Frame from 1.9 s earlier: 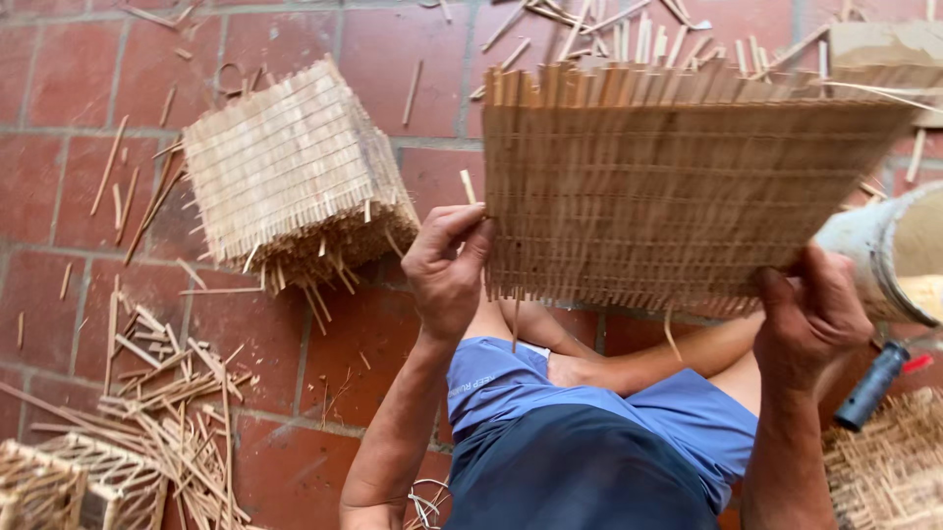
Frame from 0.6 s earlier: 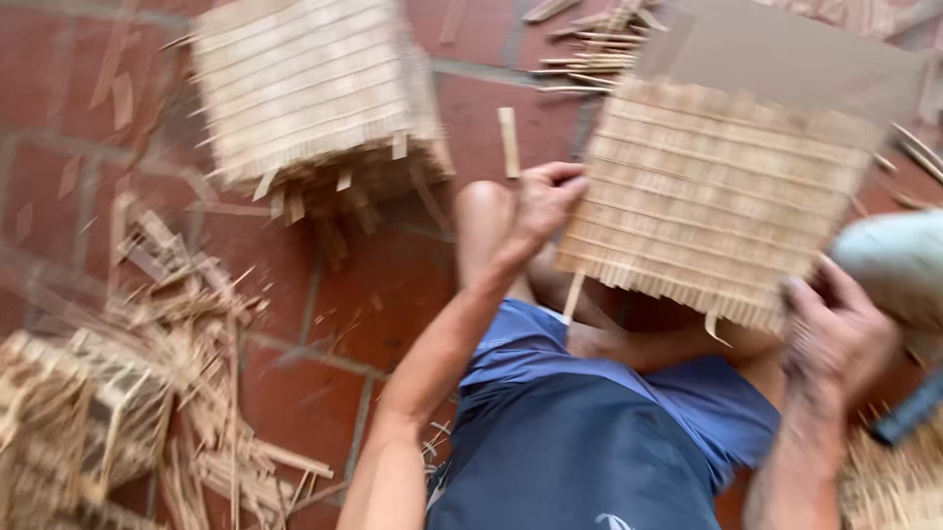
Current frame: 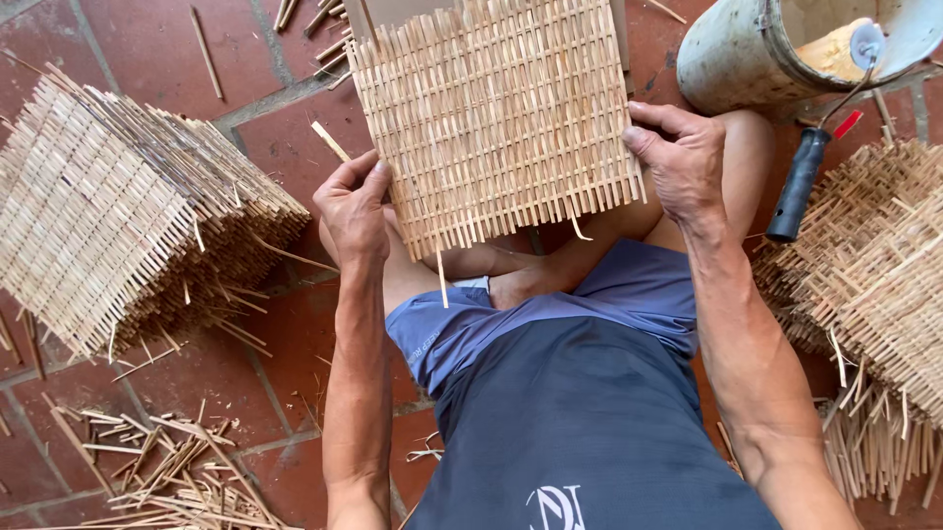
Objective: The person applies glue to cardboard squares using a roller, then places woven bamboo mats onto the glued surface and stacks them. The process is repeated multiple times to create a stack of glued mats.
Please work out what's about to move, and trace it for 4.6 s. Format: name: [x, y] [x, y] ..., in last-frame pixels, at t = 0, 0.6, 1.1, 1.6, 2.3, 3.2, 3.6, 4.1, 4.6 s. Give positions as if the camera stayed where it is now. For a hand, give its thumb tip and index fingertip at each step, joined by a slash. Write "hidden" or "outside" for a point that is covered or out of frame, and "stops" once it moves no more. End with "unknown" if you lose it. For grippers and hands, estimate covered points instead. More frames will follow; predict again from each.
woven bamboo mat with cardboard backing: [497, 121] [405, 102] [302, 198] [109, 187] [106, 196] [108, 195] [114, 194] [119, 198] [81, 209]
left hand: [383, 160]/[380, 148] [255, 230]/[238, 215] [168, 382]/[141, 383] outside [29, 289]/[14, 282] [43, 289]/[35, 287] [45, 292]/[29, 289] [94, 204]/[61, 219] [118, 202]/[82, 232]
right hand: [628, 132]/[630, 105] [560, 117]/[560, 92] [436, 169]/[439, 145] [178, 152]/[148, 119] [168, 167]/[139, 142] [172, 168]/[140, 155] [181, 155]/[119, 123] [156, 182]/[167, 185] [307, 179]/[263, 161]

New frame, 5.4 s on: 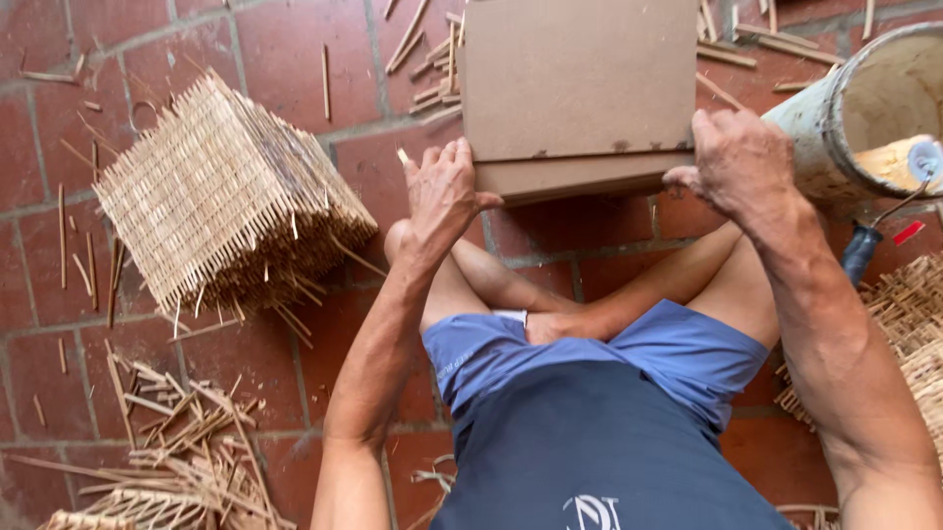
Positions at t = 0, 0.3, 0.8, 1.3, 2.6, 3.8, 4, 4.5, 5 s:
glue roller with black handle: [884, 213] [884, 213] [884, 213] [877, 221] outside outside outside [644, 84] [617, 93]
brown cardboard sheet: [578, 74] [575, 108] stops
left hand: [498, 202]/[461, 142] [493, 206]/[470, 204] [489, 204]/[461, 204] [546, 179]/[524, 121] [570, 208]/[553, 149] [466, 179]/[456, 162] [471, 178]/[465, 162] [484, 180]/[475, 164] [484, 195]/[476, 174]
right hand: [668, 182]/[706, 138] [671, 182]/[708, 165] [673, 180]/[702, 164] [798, 276]/[880, 255] outside outside/[935, 239] outside [727, 106]/[719, 61] [694, 89]/[679, 54]

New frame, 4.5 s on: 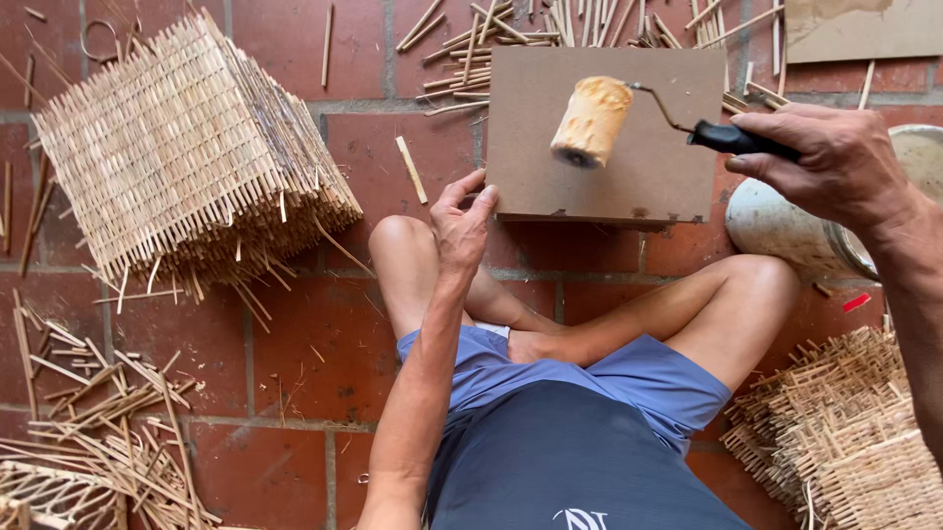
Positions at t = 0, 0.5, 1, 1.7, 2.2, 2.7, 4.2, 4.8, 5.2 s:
glue roller with black handle: [670, 125] [639, 126] [745, 93] [736, 71] [752, 35] [644, 39] [637, 110] [655, 127] [617, 148]
left hand: [493, 189]/[485, 170] [491, 205]/[485, 181] [493, 207]/[487, 188] [492, 208]/[488, 191] [489, 206]/[487, 188] [491, 207]/[487, 190] [486, 204]/[486, 200] [477, 214]/[482, 204] [423, 254]/[426, 243]
right hand: [749, 167]/[752, 122] [720, 142]/[712, 105] [775, 112]/[780, 81] [774, 83]/[775, 60] [808, 50]/[803, 23] [722, 43]/[720, 19] [695, 115]/[697, 89] [723, 141]/[726, 116] [679, 155]/[678, 129]

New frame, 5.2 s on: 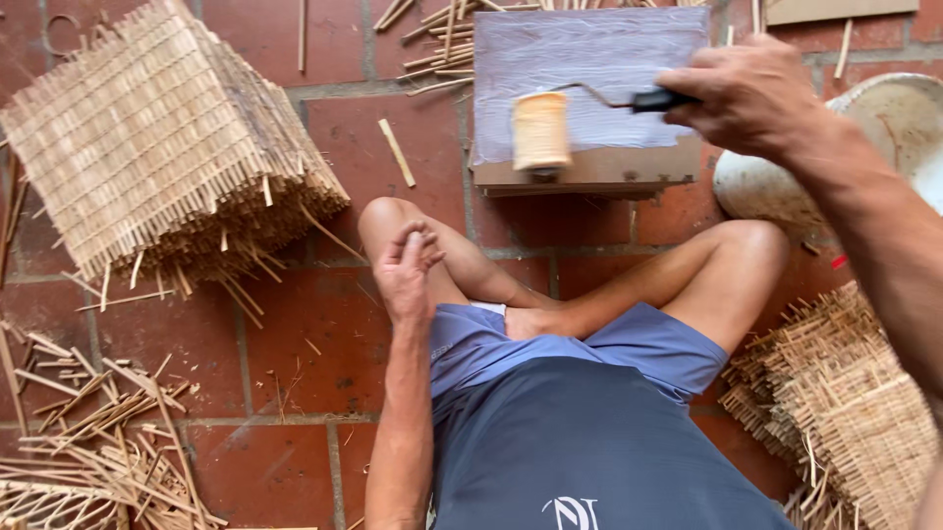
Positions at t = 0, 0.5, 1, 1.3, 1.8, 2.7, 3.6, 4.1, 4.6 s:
woven bamboo mat: [881, 420] [881, 420] [881, 420] [881, 420] [881, 420] [881, 420] [916, 440] outside [837, 236]
glue roller with black handle: [604, 112] [752, 128] [529, 137] [764, 150] [805, 189] [870, 253] stops
left hand: [414, 235]/[416, 224] [333, 266]/[328, 255] [326, 303]/[320, 294] [337, 287]/[329, 278] [374, 248]/[375, 245] [785, 408]/[801, 388] [847, 369]/[852, 334] [916, 408]/[912, 367] [661, 209]/[668, 189]
right hand: [666, 115]/[663, 89] [786, 148]/[792, 114] [597, 142]/[591, 112] [814, 171]/[818, 134] unknown

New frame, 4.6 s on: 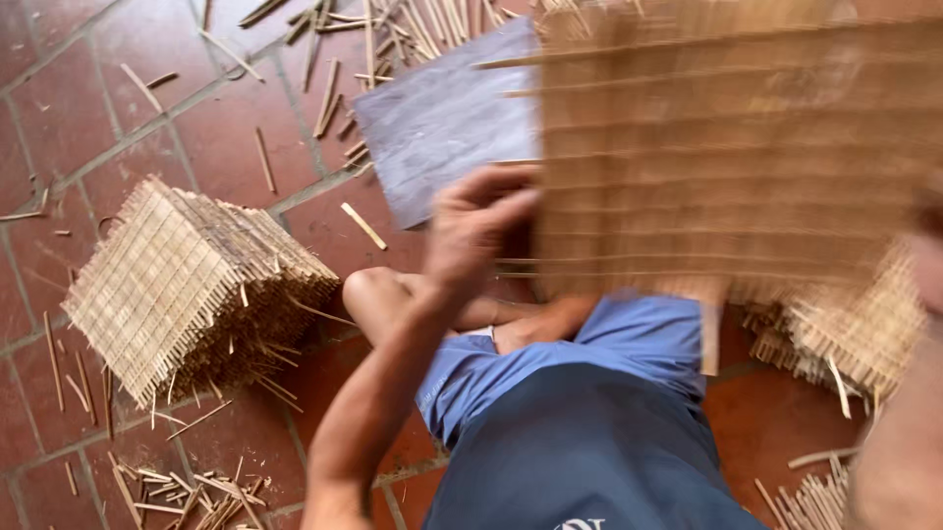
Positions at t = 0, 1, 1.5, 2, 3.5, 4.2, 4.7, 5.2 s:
woven bamboo mat: [729, 155] [467, 140] [468, 132] [470, 130] [467, 189] [508, 202] [478, 199] [457, 201]
left hand: [527, 198]/[531, 178] [368, 161]/[367, 153] [375, 163]/[373, 156] [378, 162]/[375, 160] [369, 220]/[365, 209] [375, 253]/[363, 237] [369, 278]/[357, 263] [361, 279]/[353, 267]
right hand: [870, 166]/[880, 149] [558, 84]/[557, 76] [561, 104]/[563, 102] [569, 101]/[567, 102] [560, 209]/[562, 198] [595, 211]/[603, 206] [588, 207]/[594, 186] [548, 189]/[550, 175]

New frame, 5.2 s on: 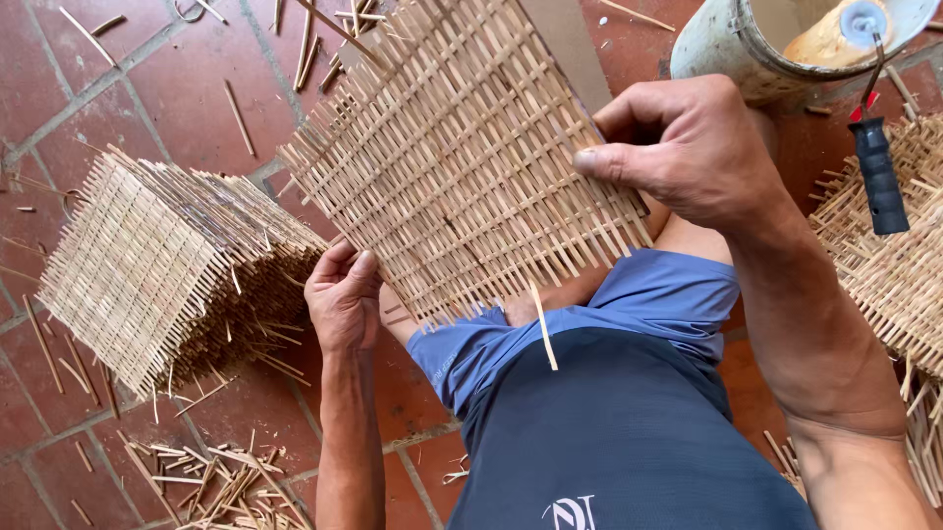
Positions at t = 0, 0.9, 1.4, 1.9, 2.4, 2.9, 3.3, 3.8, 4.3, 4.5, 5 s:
woven bamboo mat: [464, 165] [491, 198] [548, 145] [549, 147] [559, 143] [570, 159] [552, 187] [478, 253] [455, 231] [453, 231] [433, 207]
left hand: [364, 259]/[354, 245] [357, 271]/[324, 261] [397, 257]/[368, 230] [408, 204]/[414, 195] [417, 215]/[421, 208] [416, 251]/[420, 242] [412, 298]/[393, 263] [391, 326]/[379, 301] [380, 326]/[374, 295] [377, 329]/[369, 299] [362, 315]/[350, 282]
right hand: [585, 160]/[587, 141] [636, 191]/[652, 177] [680, 170]/[683, 163] [688, 164]/[685, 146] [709, 156]/[712, 143] [716, 176]/[722, 165] [704, 189]/[711, 180] [632, 253]/[638, 204] [589, 237]/[592, 202] [584, 236]/[591, 201] [560, 213]/[551, 180]

